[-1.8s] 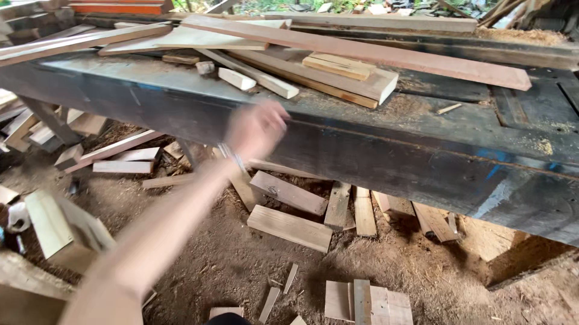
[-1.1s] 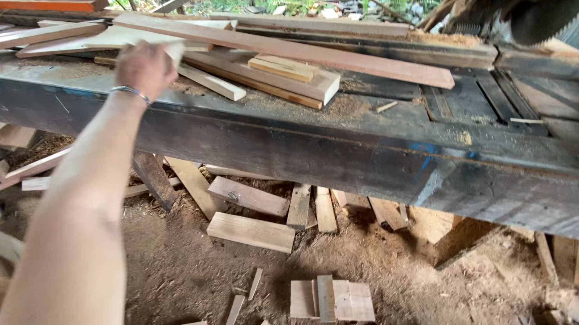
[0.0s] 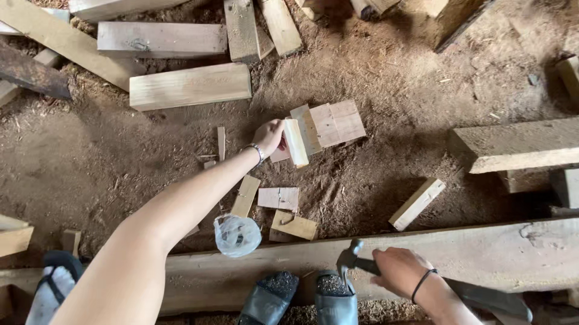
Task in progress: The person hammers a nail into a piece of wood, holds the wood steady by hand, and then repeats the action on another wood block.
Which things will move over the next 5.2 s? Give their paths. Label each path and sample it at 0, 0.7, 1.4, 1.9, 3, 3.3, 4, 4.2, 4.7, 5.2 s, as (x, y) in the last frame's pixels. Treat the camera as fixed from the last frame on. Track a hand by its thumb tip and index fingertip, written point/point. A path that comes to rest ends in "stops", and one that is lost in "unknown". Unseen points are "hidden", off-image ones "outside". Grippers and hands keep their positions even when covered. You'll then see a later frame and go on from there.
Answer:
thick pale wood block: (295, 143) (294, 129) (291, 119) stops
claw hammer: (371, 266) (364, 242) (365, 233) (367, 232) (366, 232) (365, 231) (361, 229) (361, 231) (365, 230) (358, 223)
left hand: (281, 118)/(285, 126) (287, 121)/(285, 108) (249, 172)/(251, 169) (251, 220)/(249, 220) (279, 143)/(279, 142) (286, 125)/(287, 127) (293, 127)/(291, 121) (294, 127)/(292, 121) (283, 129)/(281, 126) (293, 183)/(289, 180)
right hand: (371, 282)/(382, 273) (364, 255)/(378, 250) (364, 245)/(381, 240) (366, 245)/(383, 239) (363, 244)/(380, 239) (364, 244)/(379, 240) (359, 242)/(375, 237) (360, 243)/(376, 238) (363, 242)/(379, 236) (356, 235)/(372, 228)

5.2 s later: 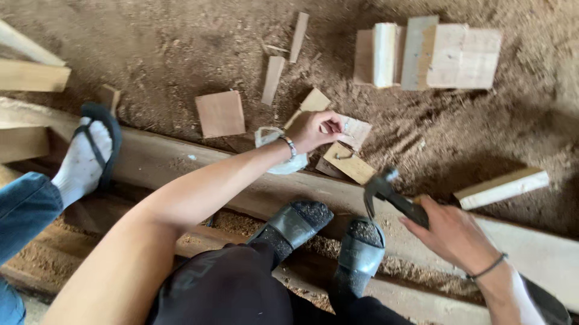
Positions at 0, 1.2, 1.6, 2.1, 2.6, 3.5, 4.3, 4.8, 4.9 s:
claw hammer: (407, 208) (382, 245) (363, 256) (385, 271) (366, 250) (355, 231) (379, 226) (382, 233) (382, 233)
left hand: (341, 134)/(339, 128) (257, 186)/(256, 182) (280, 163)/(277, 166) (276, 170)/(277, 163) (307, 156)/(313, 159) (290, 178)/(281, 173) (273, 169)/(272, 169) (277, 143)/(276, 143) (279, 141)/(280, 140)
right hand: (402, 222)/(421, 217) (390, 226)/(395, 218) (365, 223)/(375, 214) (362, 230)/(380, 221) (372, 245)/(386, 240) (369, 242)/(384, 235) (381, 234)/(393, 223) (384, 244)/(397, 228) (385, 247)/(397, 230)

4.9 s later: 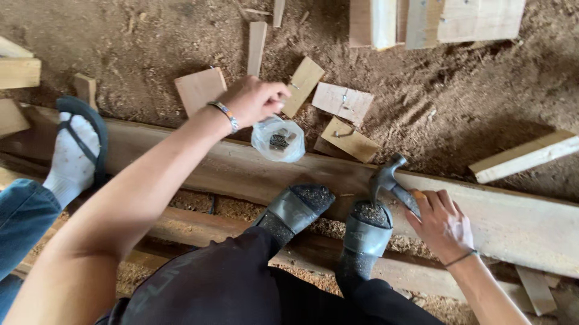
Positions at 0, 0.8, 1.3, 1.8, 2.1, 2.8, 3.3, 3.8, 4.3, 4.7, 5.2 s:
thick pale wood block: (384, 23) (384, 23) (384, 23) (379, 7) (403, 17) (395, 53) (376, 62) (346, 48) (344, 49) (363, 42) (345, 59)
claw hammer: (405, 198) (445, 215) stops
small metal nail: hidden (390, 171) (400, 175) (410, 178) (413, 175) (433, 126) (456, 68) (476, 75) (498, 83) (382, 54) (376, 91)
left hand: (284, 104)/(286, 103) (382, 173)/(391, 162) (385, 97)/(397, 48) (366, 55)/outside (382, 71)/outside (382, 73)/(401, 14) (354, 57)/(380, 37) (310, 23)/(357, 43) (307, 29)/(355, 43) (336, 26)/(370, 36) (345, 71)/(347, 53)
right hand: (404, 212)/(418, 194) (398, 178)/(398, 168) (403, 183)/(402, 172) (416, 187)/(415, 178) (419, 187)/(419, 178) (473, 177)/(473, 165) (490, 85)/(491, 65) (438, 132)/(431, 121) (528, 95)/(548, 73) (390, 61)/(394, 51) (396, 95)/(398, 85)

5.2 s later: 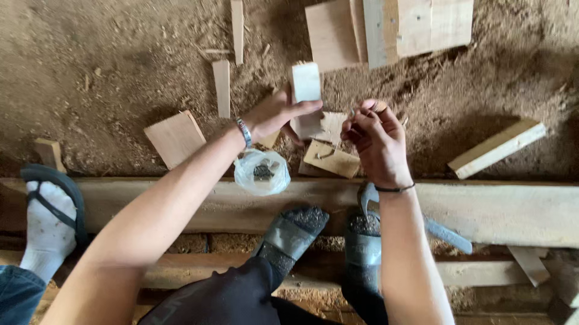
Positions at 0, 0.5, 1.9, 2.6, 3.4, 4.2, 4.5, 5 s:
thick pale wood block: (307, 88) (295, 76) (302, 82) stops
small metal nail: (342, 116) (343, 136) hidden hidden hidden hidden hidden hidden
cracked pinkish wood piece: (329, 127) (329, 127) (321, 136) (333, 156) (333, 159) (335, 156) (333, 152) (334, 145)
left hand: (309, 101)/(309, 78) (287, 99)/(278, 62) (312, 141)/(311, 121) (324, 156)/(334, 141) (328, 156)/(332, 145) (222, 78)/(218, 75) (205, 93)/(208, 91) (239, 95)/(239, 88)
right hand: (361, 117)/(362, 108) (346, 138)/(348, 131) (348, 112)/(343, 106) (355, 103)/(357, 92) (368, 111)/(369, 103) (372, 112)/(370, 110) stops

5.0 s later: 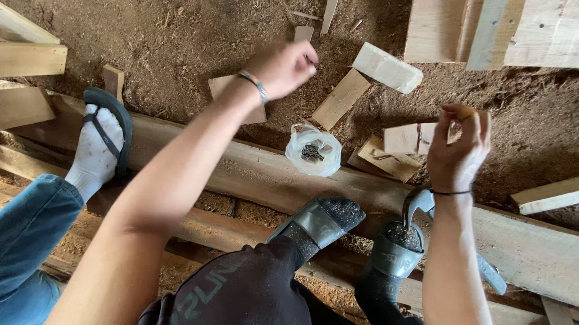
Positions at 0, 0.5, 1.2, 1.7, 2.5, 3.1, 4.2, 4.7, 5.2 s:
small metal nail: hidden (386, 120) hidden hidden (405, 124) (393, 139) (406, 139) (407, 146) hidden
yellow plank with upright nail: (341, 99) (342, 93) (348, 108) (373, 112) (356, 95) (361, 103) stops
thin brownish wood slat: (363, 162) (363, 162) (363, 162) (363, 162) (363, 162) (363, 162) (363, 162) (362, 160) (374, 138)
left hand: (312, 67)/(312, 60) (338, 111)/(337, 70) (331, 104)/(338, 106) (351, 110)/(359, 103) (330, 111)/(340, 87) (351, 161)/(350, 139) (354, 153)/(357, 144) (347, 161)/(363, 141) (354, 121)/(354, 110)
right hand: (446, 110)/(446, 111) (392, 124)/(395, 120) (417, 118)/(421, 113) (409, 129)/(419, 118) (411, 127)/(421, 116) (398, 139)/(405, 127) (413, 142)/(421, 131) (412, 152)/(418, 138) (423, 150)/(428, 137)

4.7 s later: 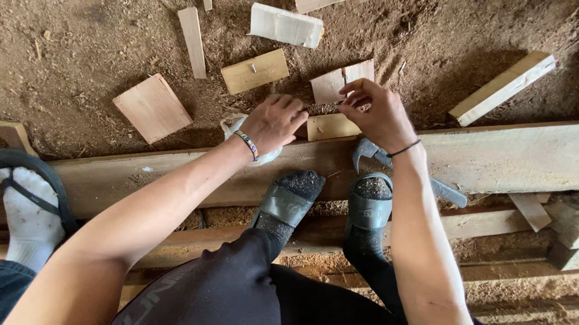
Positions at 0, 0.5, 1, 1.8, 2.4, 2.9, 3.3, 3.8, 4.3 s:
thick pale wood block: (286, 25) (286, 25) (286, 25) (279, 31) (280, 39) (257, 49) (261, 47) (252, 50) outside
thin brownish wood slat: (302, 132) (297, 106) (270, 79) (273, 42) (278, 53) (261, 67) (262, 66) (259, 68) (249, 59)
left hand: (292, 137)/(300, 112) (276, 95)/(275, 84) (247, 55)/(243, 64) (242, 28)/(235, 5) (244, 48)/(242, 58) (231, 67)/(228, 51) (253, 75)/(239, 38) (239, 82)/(229, 53) (316, 10)/outside
right hand: (343, 108)/(344, 93) (351, 103)/(353, 89) (335, 101)/(337, 87) (317, 73)/(329, 41) (308, 67)/(317, 40) (292, 73)/(301, 44) (291, 81)/(303, 44) (294, 152)/(286, 138) (305, 201)/(291, 187)

